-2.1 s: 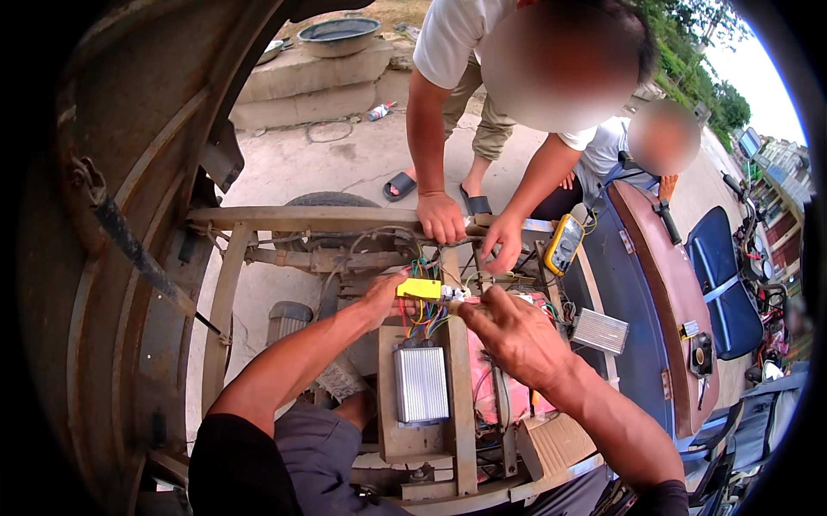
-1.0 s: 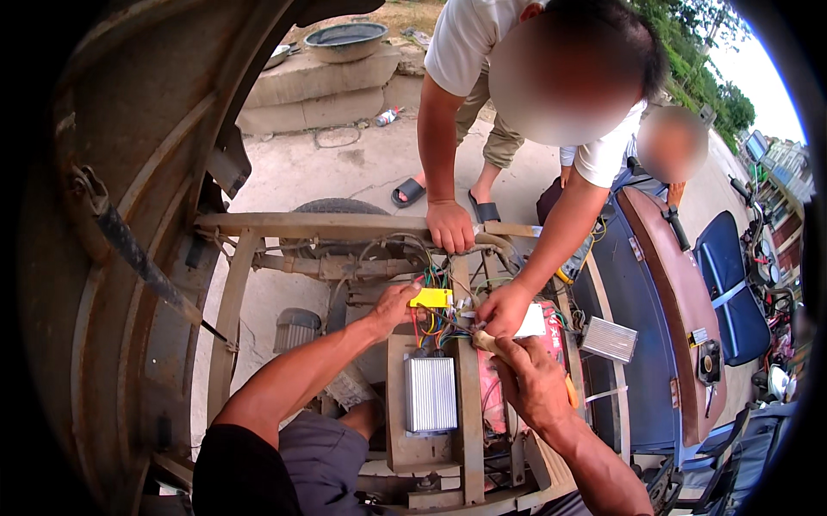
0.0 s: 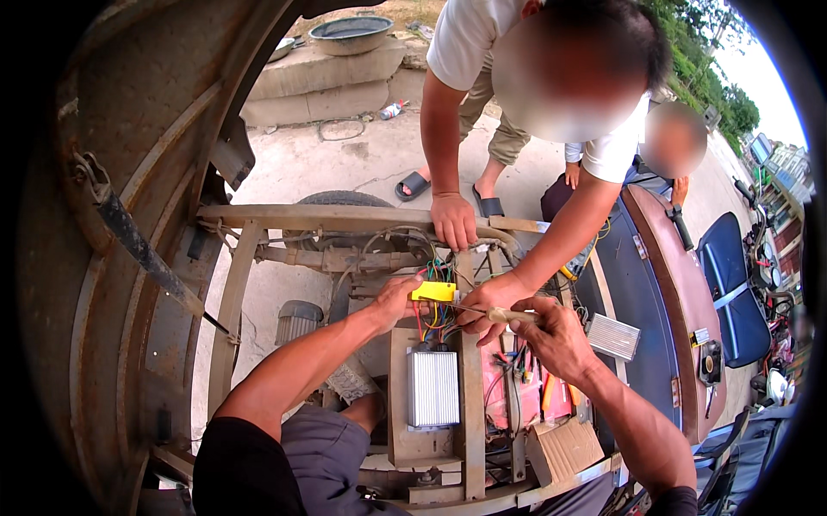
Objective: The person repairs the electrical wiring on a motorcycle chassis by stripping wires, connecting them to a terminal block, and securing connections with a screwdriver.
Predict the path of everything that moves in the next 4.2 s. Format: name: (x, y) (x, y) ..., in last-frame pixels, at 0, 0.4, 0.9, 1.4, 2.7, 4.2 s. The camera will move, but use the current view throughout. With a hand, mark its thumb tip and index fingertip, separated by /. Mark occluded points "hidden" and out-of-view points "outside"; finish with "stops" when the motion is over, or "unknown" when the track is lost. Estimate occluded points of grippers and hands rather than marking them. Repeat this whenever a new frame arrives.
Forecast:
screwdriver with pale handle: (500, 315) (499, 323) (489, 319) (483, 311) (492, 309) (505, 294)
left hand: (420, 275)/(431, 285) (418, 276)/(430, 285) (420, 277)/(428, 284) (420, 279)/(428, 286) (422, 282)/(428, 287) (433, 293)/(434, 291)
right hand: (518, 325)/(520, 316) (520, 339)/(517, 321) (520, 349)/(501, 319) (504, 333)/(504, 309) (509, 317)/(518, 311) (525, 318)/(510, 298)

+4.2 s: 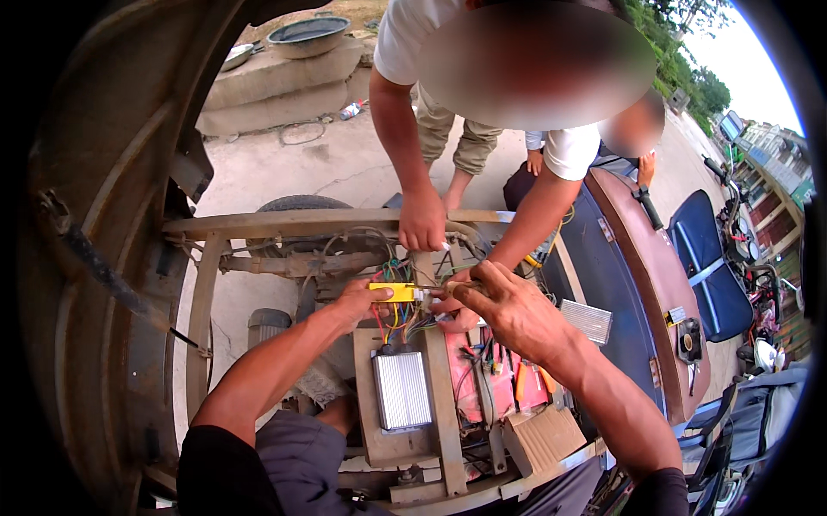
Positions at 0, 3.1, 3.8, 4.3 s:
yellow terminal block: (392, 293) (405, 302) (405, 302) (394, 295)
left hand: (390, 292)/(392, 289) (496, 325)/(511, 277) (386, 300)/(414, 285) (392, 306)/(391, 283)

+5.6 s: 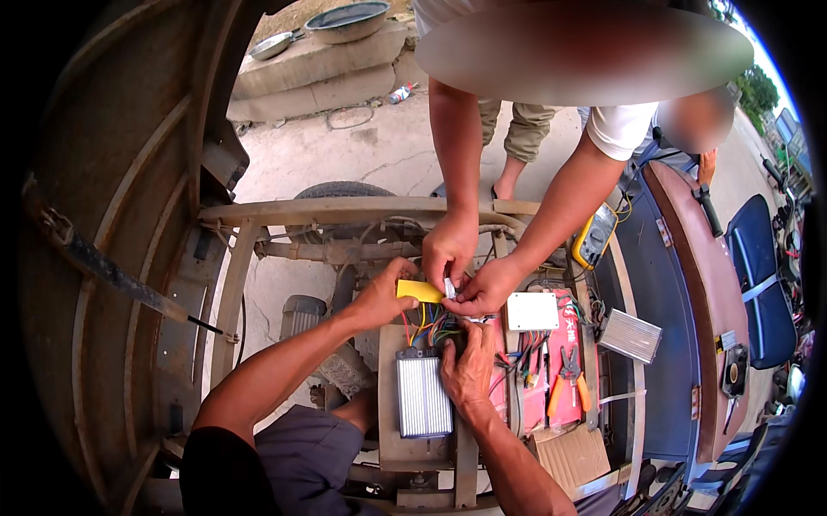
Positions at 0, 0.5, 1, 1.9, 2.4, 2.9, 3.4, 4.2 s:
left hand: (416, 301)/(412, 272) (419, 301)/(415, 271) (372, 276)/(365, 221) unknown
right hand: (451, 343)/(465, 320) (450, 345)/(458, 329) (443, 350)/(451, 363) (444, 352)/(449, 363) (440, 352)/(451, 367) (446, 353)/(455, 367) (444, 350)/(457, 367) (440, 343)/(455, 320)

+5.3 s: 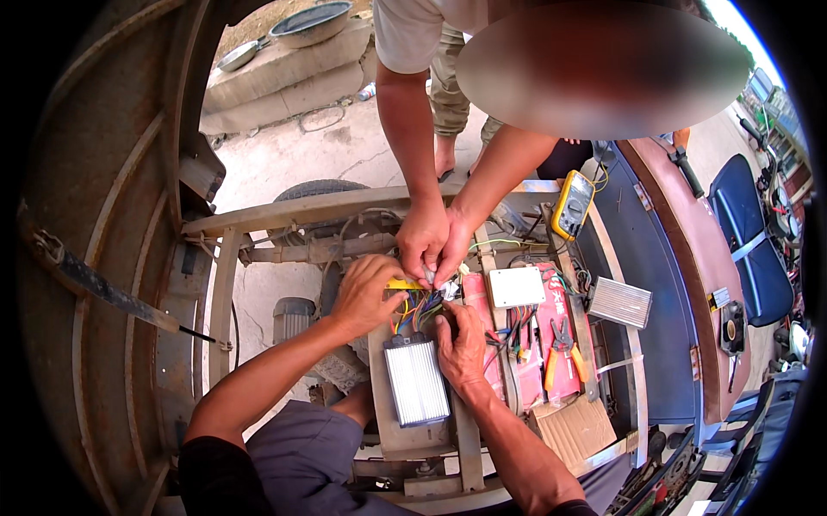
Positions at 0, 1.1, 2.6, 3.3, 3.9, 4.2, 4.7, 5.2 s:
left hand: (402, 298)/(402, 273) (405, 299)/(410, 269) (405, 279)/(411, 272) (414, 320)/(418, 307) (416, 312)/(412, 302) (425, 311)/(417, 295) (428, 295)/(428, 288) (418, 296)/(425, 294)
right hand: (441, 322)/(446, 305) (437, 309)/(458, 278) (462, 321)/(471, 312) (471, 313)/(465, 306) (465, 309)/(473, 307) (462, 311)/(464, 308) (461, 312)/(468, 295) (456, 313)/(460, 300)

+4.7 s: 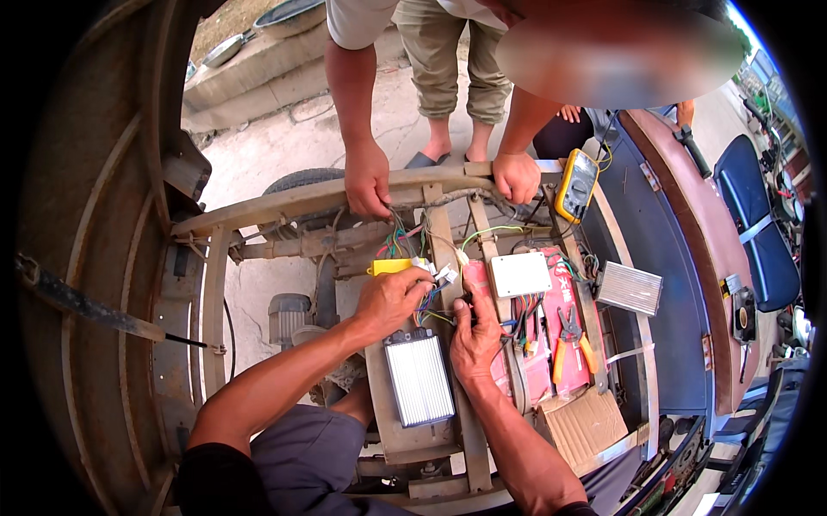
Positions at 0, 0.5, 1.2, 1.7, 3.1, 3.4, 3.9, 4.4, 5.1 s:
small black wire connector: (467, 298) (462, 300) (438, 305) (436, 306) (468, 299) (447, 306) (431, 310) stops
left hand: (426, 287)/(425, 279) (415, 288)/(422, 286) (429, 310)/(430, 298) (426, 309)/(429, 297) (403, 286)/(402, 285) (422, 313)/(417, 303) stops
right hand: (461, 303)/(468, 284) (457, 304)/(460, 290) (445, 311)/(443, 300) (444, 312)/(441, 302) (466, 306)/(466, 293) (448, 313)/(453, 299) (441, 321)/(440, 305) (437, 322)/(437, 309) (435, 320)/(434, 311)

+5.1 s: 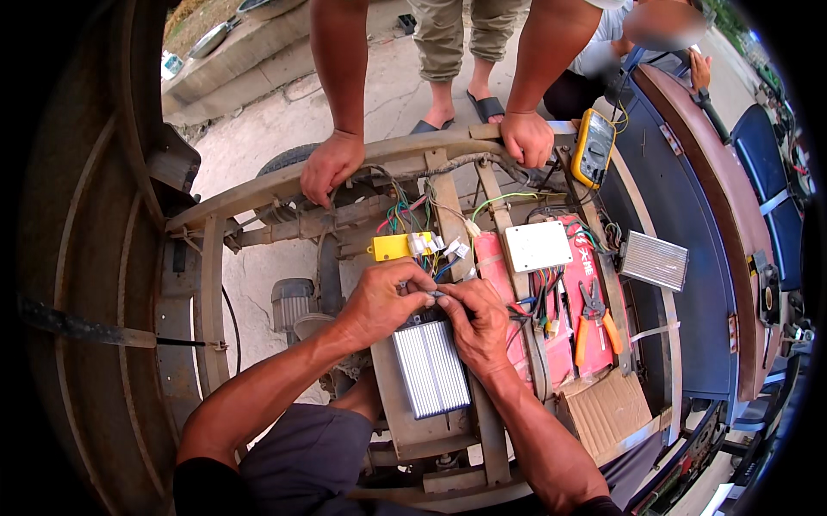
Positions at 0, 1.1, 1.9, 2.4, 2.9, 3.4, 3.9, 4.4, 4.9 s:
left hand: (428, 300)/(427, 288) (400, 308)/(401, 302) (405, 326)/(406, 318) (394, 335)/(393, 328) (415, 334)/(416, 325) (442, 338)/(445, 322) (503, 375)/(500, 364) (513, 364)/(509, 356) (508, 375)/(508, 370)
right hand: (446, 300)/(445, 290) (461, 273)/(456, 236) (555, 411)/(563, 389) (551, 405)/(554, 385) (551, 404)/(552, 387) (562, 394)/(565, 377) (539, 409)/(533, 403) (527, 400)/(526, 395) (530, 398)/(528, 391)

